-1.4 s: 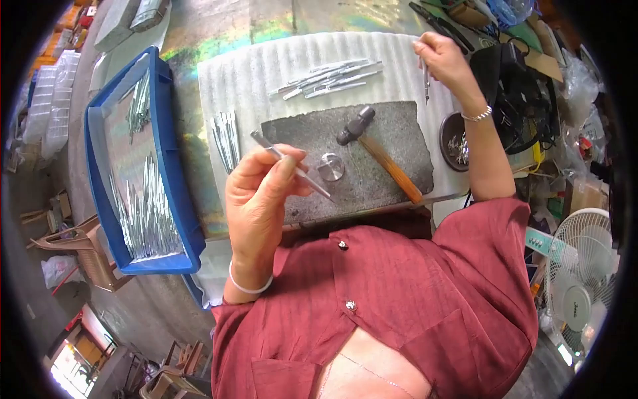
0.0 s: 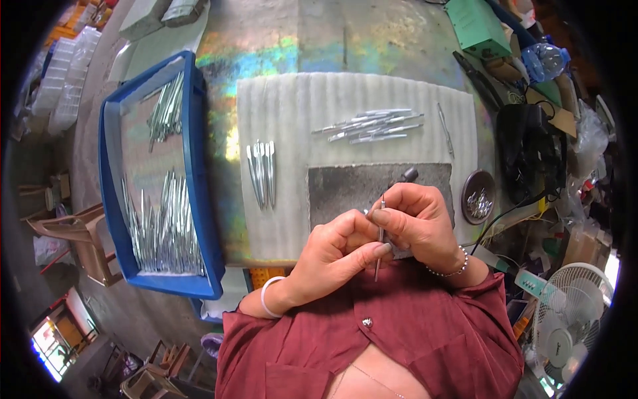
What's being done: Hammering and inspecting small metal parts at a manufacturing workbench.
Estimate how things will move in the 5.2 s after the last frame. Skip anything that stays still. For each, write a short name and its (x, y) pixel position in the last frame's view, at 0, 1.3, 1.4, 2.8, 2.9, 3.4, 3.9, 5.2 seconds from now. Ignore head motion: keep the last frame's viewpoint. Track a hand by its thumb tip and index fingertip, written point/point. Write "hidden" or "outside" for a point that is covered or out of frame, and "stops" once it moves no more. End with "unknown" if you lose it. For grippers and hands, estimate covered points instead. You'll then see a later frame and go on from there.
wooden-handled hammer: (406, 179) (406, 179) (406, 179) (406, 179) (406, 179) (414, 197) (409, 203) (484, 184)
slim silver metal leg: (381, 237) (388, 238) (387, 237) (344, 239) (324, 246) (249, 152) hidden hidden
left hand: (381, 247)/(373, 243) (392, 246)/(376, 239) (392, 246)/(376, 239) (343, 268)/(340, 241) (319, 265)/(319, 244) (274, 164)/(262, 156) (374, 122)/(363, 107) (345, 242)/(342, 235)
right hand: (380, 214)/(378, 217) (393, 208)/(380, 209) (392, 209)/(380, 209) (378, 211)/(364, 210) (362, 228)/(349, 220) (417, 232)/(424, 202) (432, 232)/(431, 208) (480, 198)/(487, 193)

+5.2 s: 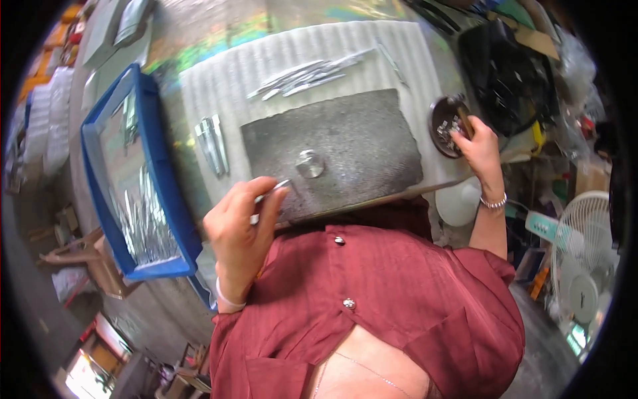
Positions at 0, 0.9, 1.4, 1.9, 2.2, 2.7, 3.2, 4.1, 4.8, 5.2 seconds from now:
wooden-handled hammer: (465, 121) (466, 116) (466, 115) (471, 109) (383, 141) (339, 155) (335, 156) (344, 150) (322, 155) (349, 155)
slim silver metal leg: (267, 194) (293, 186) (256, 194) (255, 186) (270, 172) (269, 174) (264, 172) (244, 177) (232, 183) (257, 169)
left hand: (280, 191)/(273, 184) (302, 185)/(295, 181) (285, 181)/(281, 175) (286, 183)/(286, 178) (290, 182)/(297, 171) (283, 181)/(293, 177) (289, 181)/(293, 176) (256, 182)/(265, 179) (254, 184)/(257, 180) (291, 174)/(289, 170)
right hand: (457, 131)/(464, 125) (462, 126)/(467, 122) (462, 125)/(466, 124) (462, 121)/(462, 119) (371, 176)/(365, 163) (324, 197)/(321, 179) (321, 193)/(322, 178) (345, 176)/(339, 156) (328, 174)/(318, 141) (342, 173)/(337, 158)

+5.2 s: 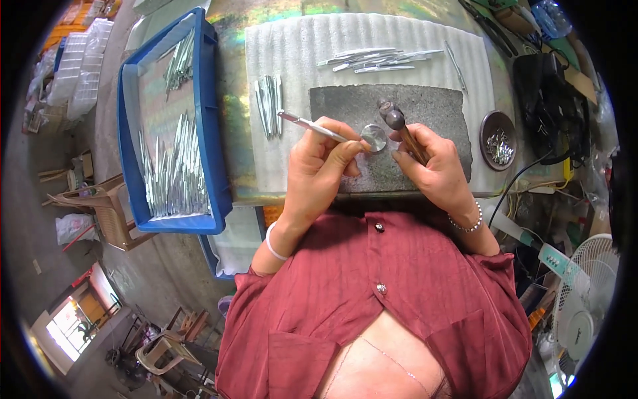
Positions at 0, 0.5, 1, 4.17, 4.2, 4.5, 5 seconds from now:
wooden-handled hammer: (408, 140) (402, 142) (398, 143) (428, 130) (427, 130) (412, 99) (412, 99)
silver metal leg with screw: (456, 67) (456, 67) (456, 67) (456, 67) (456, 67) (456, 67) (477, 77)
slim silver metal leg: (321, 130) (333, 132) (336, 134) (309, 111) (313, 108) (317, 121) (335, 129)
left hand: (356, 143)/(353, 138) (363, 139)/(362, 139) (366, 140)/(364, 138) (330, 115)/(342, 111) (333, 115)/(343, 109) (338, 131)/(344, 113) (342, 138)/(352, 123)
right hand: (399, 155)/(396, 140) (398, 155)/(395, 140) (398, 154)/(395, 141) (436, 145)/(432, 111) (438, 144)/(434, 111) (462, 66)/(464, 53) (484, 92)/(479, 74)

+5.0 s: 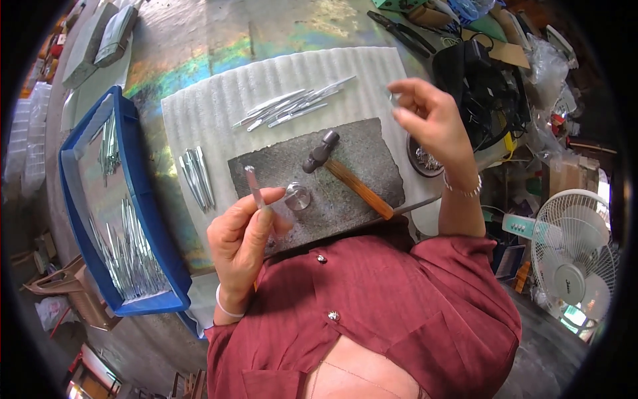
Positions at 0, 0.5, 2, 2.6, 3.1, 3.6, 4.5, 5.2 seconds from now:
silver metal leg with screw: (395, 99) (326, 228) (325, 231) (339, 228) (343, 210) (343, 198) (371, 159) (382, 91)
slim silver metal leg: (259, 202) (303, 211) (320, 233) (331, 233) (335, 214) (334, 202) (331, 188) (291, 202)
left hand: (267, 211)/(274, 191) (306, 224)/(307, 203) (319, 206)/(317, 209) (334, 206)/(332, 211) (337, 186)/(334, 194) (345, 167)/(336, 180) (343, 178)/(331, 179) (268, 195)/(267, 194)
right hand: (404, 112)/(396, 94) (329, 217)/(323, 212) (312, 174)/(320, 184) (331, 174)/(334, 184) (337, 153)/(339, 168) (344, 139)/(342, 152) (383, 103)/(379, 118) (319, 213)/(302, 192)

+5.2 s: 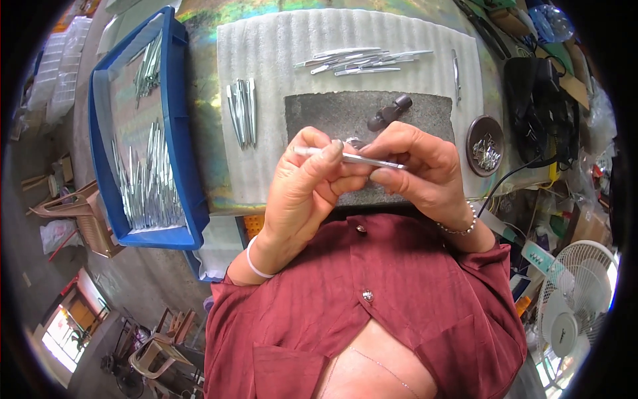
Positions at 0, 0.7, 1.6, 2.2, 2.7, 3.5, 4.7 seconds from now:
slim silver metal leg: (350, 158) (351, 192) (362, 178) (366, 176) (368, 177) (356, 187) (347, 188)
left hand: (326, 144)/(324, 142) (348, 207)/(339, 207) (364, 185)/(354, 186) (374, 190)/(356, 184) (381, 196)/(352, 180) (360, 203)/(350, 198) (352, 205)/(331, 197)
right hand: (379, 177)/(367, 150) (345, 168)/(343, 168) (361, 136)/(354, 145) (368, 134)/(364, 140) (375, 133)/(366, 138) (351, 153)/(349, 156) (342, 146)/(331, 151)

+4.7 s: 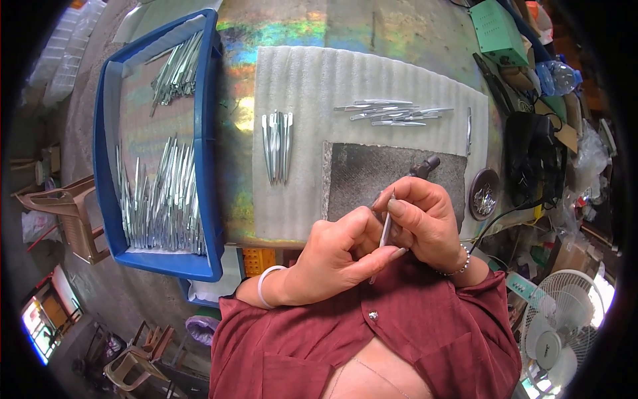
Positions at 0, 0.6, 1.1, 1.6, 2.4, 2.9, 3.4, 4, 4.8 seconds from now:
wooden-handled hammer: (425, 170) (425, 170) (425, 170) (425, 170) (432, 195) (428, 191) (424, 191) (418, 177) (448, 159)
slim silver metal leg: (385, 235) (380, 233) (277, 211) (263, 139) (269, 147) hidden hidden hidden hidden
slim silver metal leg: hidden hidden hidden hidden hidden hidden (425, 111) (447, 76) (454, 182)
left hand: (391, 251)/(374, 244) (386, 251)/(374, 238) (267, 204)/(279, 195) (271, 135)/(258, 124) (275, 187)/(267, 184) (365, 151)/(365, 138) (421, 110)/(416, 102) (443, 87)/(434, 79) (452, 187)/(449, 180)
right hand: (392, 202)/(380, 204) (393, 196)/(380, 200) (376, 216)/(366, 197) (406, 225)/(400, 212) (436, 208)/(440, 184) (436, 212)/(442, 186) (433, 212)/(438, 188) (424, 197)/(425, 162) (441, 188)/(437, 171)

